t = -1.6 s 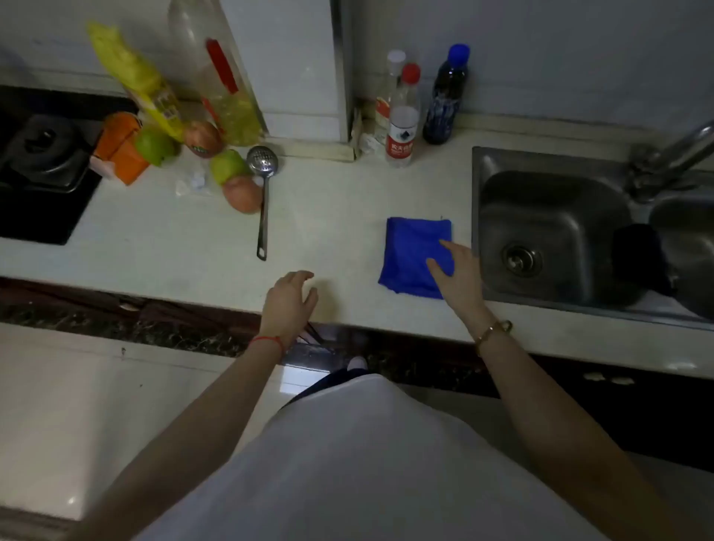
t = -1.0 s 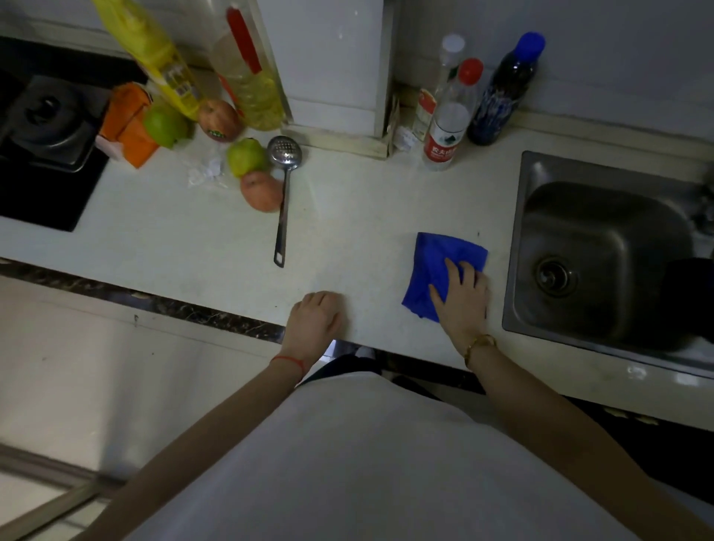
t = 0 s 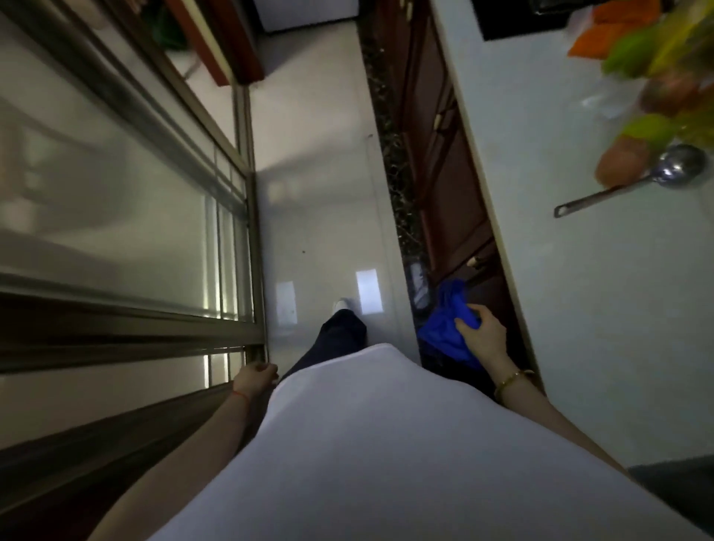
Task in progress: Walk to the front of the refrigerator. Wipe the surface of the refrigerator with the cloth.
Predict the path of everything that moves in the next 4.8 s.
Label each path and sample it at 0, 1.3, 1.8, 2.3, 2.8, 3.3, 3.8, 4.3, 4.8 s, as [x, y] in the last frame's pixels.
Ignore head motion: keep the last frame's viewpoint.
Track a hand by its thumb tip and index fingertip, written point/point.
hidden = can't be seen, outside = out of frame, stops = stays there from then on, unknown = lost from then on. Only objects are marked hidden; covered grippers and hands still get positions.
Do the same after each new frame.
blue cloth: [448, 321] [380, 21] outside outside outside outside outside outside outside
right hand: [457, 322]/[465, 309] [389, 11]/[397, 21] outside outside outside outside outside outside outside

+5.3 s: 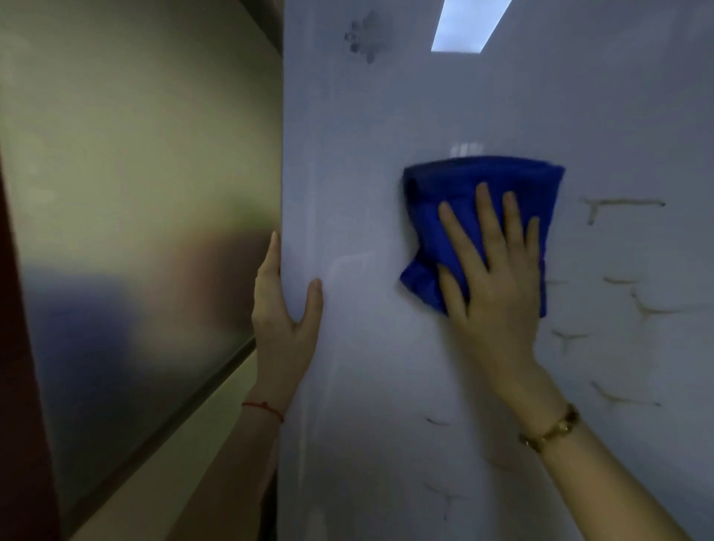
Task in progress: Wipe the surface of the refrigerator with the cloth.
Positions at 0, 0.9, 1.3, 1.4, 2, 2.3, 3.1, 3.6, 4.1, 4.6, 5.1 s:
blue cloth: [480, 232] [515, 194] [559, 248] [589, 167] [475, 268] [492, 300] [458, 460] [453, 378] [473, 328] [469, 310] [523, 317]
left hand: [315, 278]/[271, 239] [322, 274]/[270, 237] [328, 275]/[268, 242] [328, 274]/[268, 241] [331, 283]/[274, 242] [325, 316]/[273, 275] [319, 341]/[270, 304] [324, 331]/[270, 292] [327, 303]/[271, 263] stops
right hand: [450, 252]/[459, 203] [487, 211]/[499, 159] [535, 265]/[544, 211] [549, 187]/[572, 132] [446, 298]/[445, 249] [472, 321]/[472, 274] [451, 480]/[435, 445] [445, 395]/[431, 357] [466, 349]/[459, 306] [465, 334]/[456, 289] [507, 342]/[510, 292]

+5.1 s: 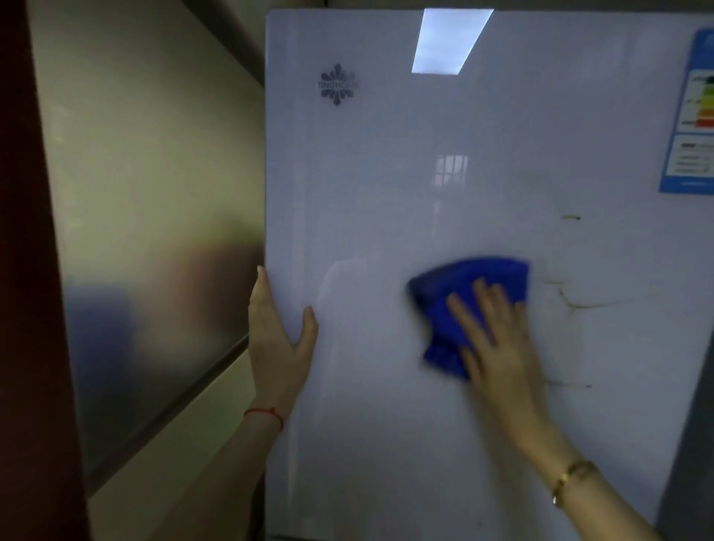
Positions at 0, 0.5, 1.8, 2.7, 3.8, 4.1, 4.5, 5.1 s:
blue cloth: [470, 312] [533, 301] [478, 457] [438, 280] [476, 308] [527, 324] [559, 259] [428, 311]
right hand: [459, 334]/[458, 292] [521, 315]/[526, 275] [469, 474]/[457, 441] [426, 301]/[422, 261] [465, 325]/[466, 284] [507, 343]/[510, 304] [534, 269]/[547, 230] [415, 336]/[410, 298]

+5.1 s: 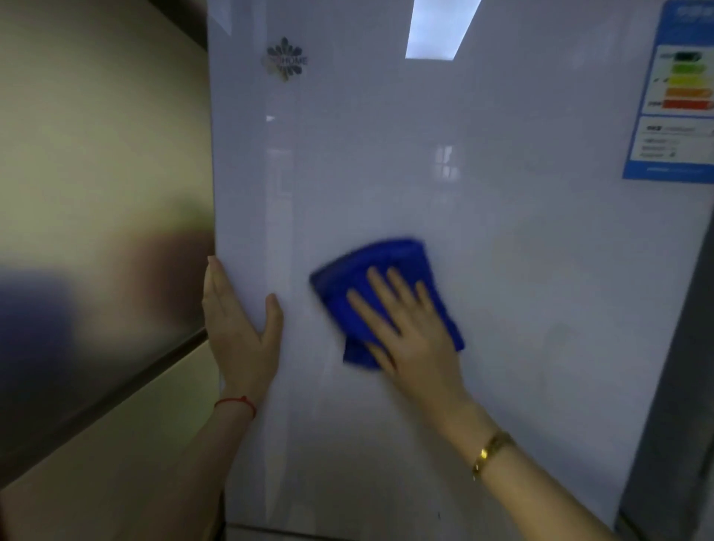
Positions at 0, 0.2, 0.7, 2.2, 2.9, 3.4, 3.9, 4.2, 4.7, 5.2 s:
blue cloth: [384, 301] [442, 314] [451, 490] outside outside outside outside outside outside outside
left hand: [267, 293]/[210, 262] [270, 313]/[218, 276] [309, 424]/[274, 387] outside outside outside outside stops
right hand: [371, 327]/[364, 287] [437, 334]/[426, 297] [446, 503]/[431, 470] outside outside outside outside outside outside outside

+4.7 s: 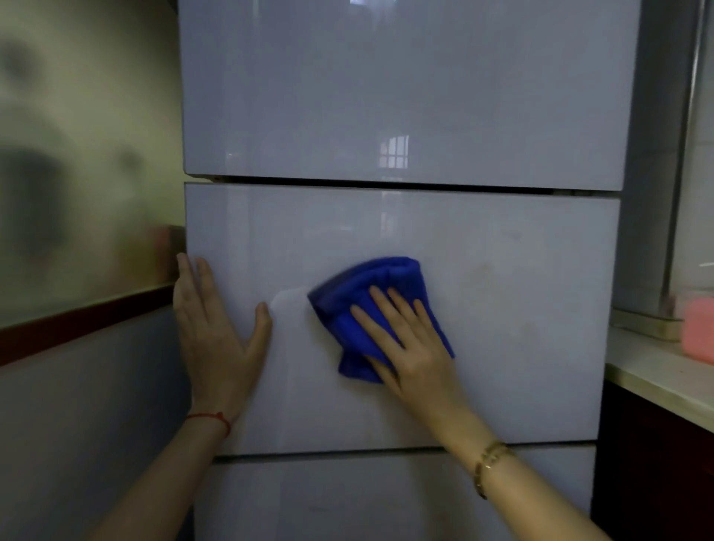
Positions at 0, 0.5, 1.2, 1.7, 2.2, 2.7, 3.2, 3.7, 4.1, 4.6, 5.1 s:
blue cloth: [379, 318] [382, 324] [350, 297] [408, 265] [441, 284] [395, 366] [458, 301] [412, 272] [438, 243] [394, 413] outside
left hand: [256, 300]/[193, 260] [256, 300]/[193, 260] [257, 300]/[195, 261] [254, 299]/[193, 262] [255, 300]/[193, 262] [256, 300]/[194, 263] [257, 301]/[194, 262] [256, 301]/[194, 263] [254, 300]/[193, 263] [250, 436]/[217, 392] outside/[236, 520]
right hand: [369, 341]/[363, 303] [366, 352]/[365, 309] [315, 311]/[327, 261] [386, 270]/[395, 229] [418, 285]/[432, 249] [369, 377]/[378, 333] [428, 304]/[443, 270] [388, 285]/[391, 244] [410, 248]/[421, 209] [399, 429]/[378, 393] outside

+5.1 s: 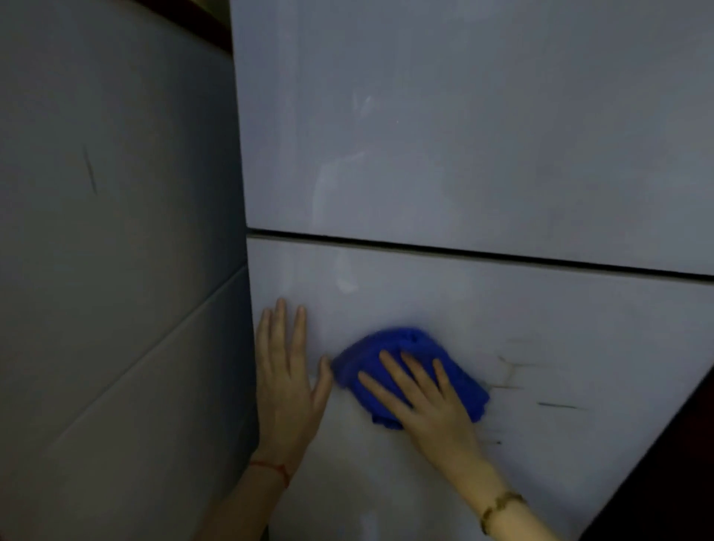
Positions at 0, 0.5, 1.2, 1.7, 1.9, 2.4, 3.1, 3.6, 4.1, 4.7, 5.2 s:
blue cloth: [408, 376] [418, 364] [430, 417] [445, 424] [497, 338] [512, 373] [453, 378] [432, 395] [443, 419] [528, 428] [487, 397]
left hand: [323, 350]/[296, 305] [299, 342]/[262, 305] [312, 365]/[269, 328] [313, 367]/[271, 329] [318, 364]/[274, 329] [333, 366]/[290, 331] [332, 368]/[289, 332] [335, 370]/[291, 332] [333, 371]/[291, 333] [345, 381]/[300, 343] [347, 381]/[302, 343]
right hand: [396, 398]/[368, 367] [403, 377]/[385, 352] [433, 426]/[407, 403] [442, 438]/[420, 412] [481, 352]/[485, 317] [502, 388]/[503, 356] [447, 393]/[435, 366] [429, 407]/[412, 378] [440, 434]/[426, 407] [518, 448]/[523, 414] [488, 408]/[479, 379]

